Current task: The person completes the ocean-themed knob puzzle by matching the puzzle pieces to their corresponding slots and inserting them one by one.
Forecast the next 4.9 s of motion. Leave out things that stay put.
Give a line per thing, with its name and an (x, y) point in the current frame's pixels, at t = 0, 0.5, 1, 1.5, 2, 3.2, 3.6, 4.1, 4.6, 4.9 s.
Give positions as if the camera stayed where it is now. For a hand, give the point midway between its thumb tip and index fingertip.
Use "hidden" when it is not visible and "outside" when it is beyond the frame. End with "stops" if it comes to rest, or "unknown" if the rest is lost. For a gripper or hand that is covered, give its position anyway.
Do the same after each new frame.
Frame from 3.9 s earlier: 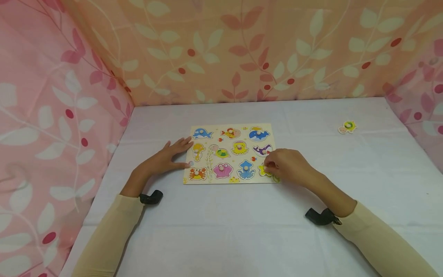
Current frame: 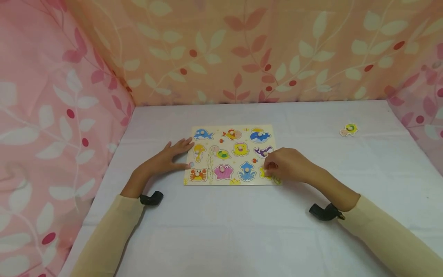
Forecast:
green and yellow turtle puzzle piece: (350, 129) (350, 129) (350, 129) (350, 129) (349, 131) (345, 130) (341, 129) (321, 133) (292, 142) (273, 146)
right hand: (265, 174) (288, 147) (328, 124) (355, 122) (354, 126) (352, 127) (348, 128) (327, 133) (298, 143) (278, 147)

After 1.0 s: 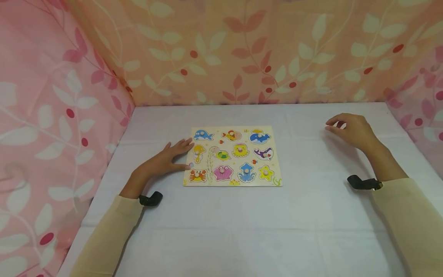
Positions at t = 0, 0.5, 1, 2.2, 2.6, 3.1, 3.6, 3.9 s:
green and yellow turtle puzzle piece: (349, 131) (349, 131) (348, 132) (345, 132) (341, 130) (321, 135) (292, 143) (274, 147)
right hand: (328, 126) (354, 124) (354, 128) (352, 128) (348, 130) (327, 135) (298, 144) (278, 148)

